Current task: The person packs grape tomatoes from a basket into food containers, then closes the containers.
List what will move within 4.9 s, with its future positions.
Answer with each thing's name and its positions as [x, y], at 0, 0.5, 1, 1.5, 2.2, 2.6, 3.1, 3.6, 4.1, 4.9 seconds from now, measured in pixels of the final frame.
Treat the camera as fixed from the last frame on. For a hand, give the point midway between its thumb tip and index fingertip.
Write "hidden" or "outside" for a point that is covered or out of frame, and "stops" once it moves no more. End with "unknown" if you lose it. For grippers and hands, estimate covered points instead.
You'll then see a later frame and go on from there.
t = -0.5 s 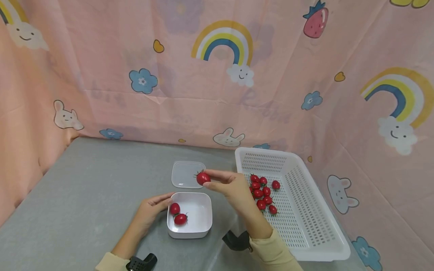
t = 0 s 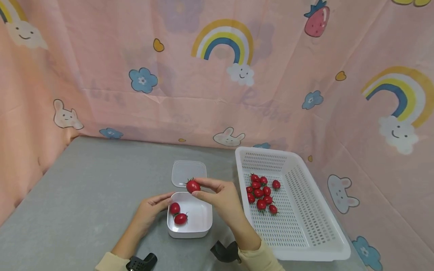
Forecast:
red grape tomato: [193, 186] [187, 194] [183, 199] [182, 201] [181, 202] [181, 202] [181, 202] [183, 204] [183, 207] [183, 207]
right hand: [201, 185] [194, 192] [190, 197] [187, 200] [187, 201] [188, 202] [188, 202] [189, 203] [190, 206] [191, 201]

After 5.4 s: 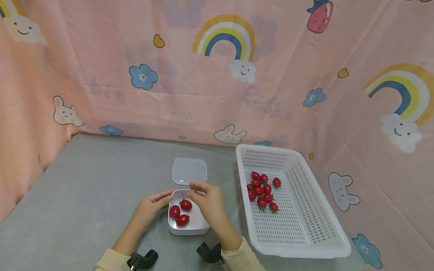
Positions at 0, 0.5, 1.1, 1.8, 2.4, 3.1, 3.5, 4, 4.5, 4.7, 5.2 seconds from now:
right hand: [195, 188] [205, 176] [229, 159] [258, 152] [274, 155] [284, 165] [285, 171] [285, 176] [284, 179] [283, 180] [284, 176]

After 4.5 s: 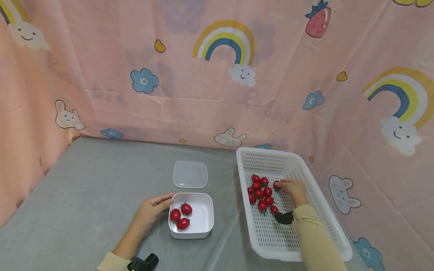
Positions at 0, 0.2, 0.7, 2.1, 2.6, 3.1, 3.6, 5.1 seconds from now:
red grape tomato: [277, 185] [277, 184] [277, 181] [256, 161] [243, 162] [228, 169] [215, 176] [187, 197]
right hand: [284, 181] [283, 183] [284, 179] [264, 157] [250, 159] [236, 166] [223, 174] [194, 194]

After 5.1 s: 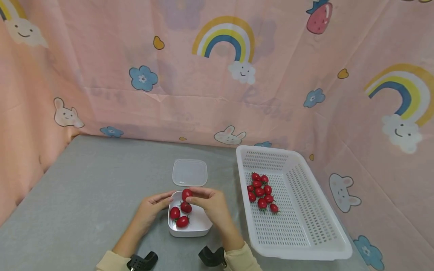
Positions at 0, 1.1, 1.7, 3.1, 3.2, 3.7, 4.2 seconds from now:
red grape tomato: [186, 196] [181, 201] stops
right hand: [194, 192] [186, 200] [186, 202] [188, 198] [188, 198] [187, 197] [205, 186]

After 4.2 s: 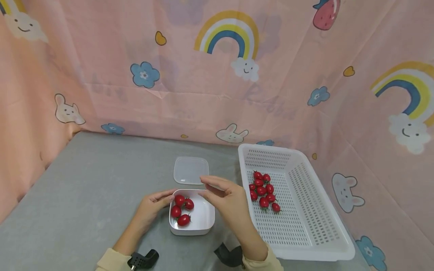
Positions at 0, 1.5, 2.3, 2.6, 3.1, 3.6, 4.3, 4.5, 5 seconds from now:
right hand: [207, 185] [269, 161] [277, 163] [279, 168] [277, 173] [274, 174] [272, 175] [272, 174] [273, 170]

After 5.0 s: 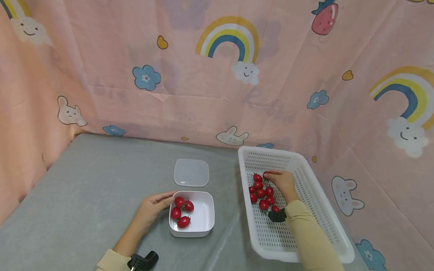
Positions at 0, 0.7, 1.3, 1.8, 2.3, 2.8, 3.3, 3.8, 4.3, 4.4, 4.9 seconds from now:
red grape tomato: [267, 175] [266, 171] [262, 163] [256, 159] [246, 157] [232, 165] [221, 170] [207, 176] [200, 182] [199, 182] [197, 188]
right hand: [273, 172] [272, 167] [270, 159] [263, 155] [254, 154] [239, 162] [229, 167] [215, 174] [208, 180] [207, 181] [204, 185]

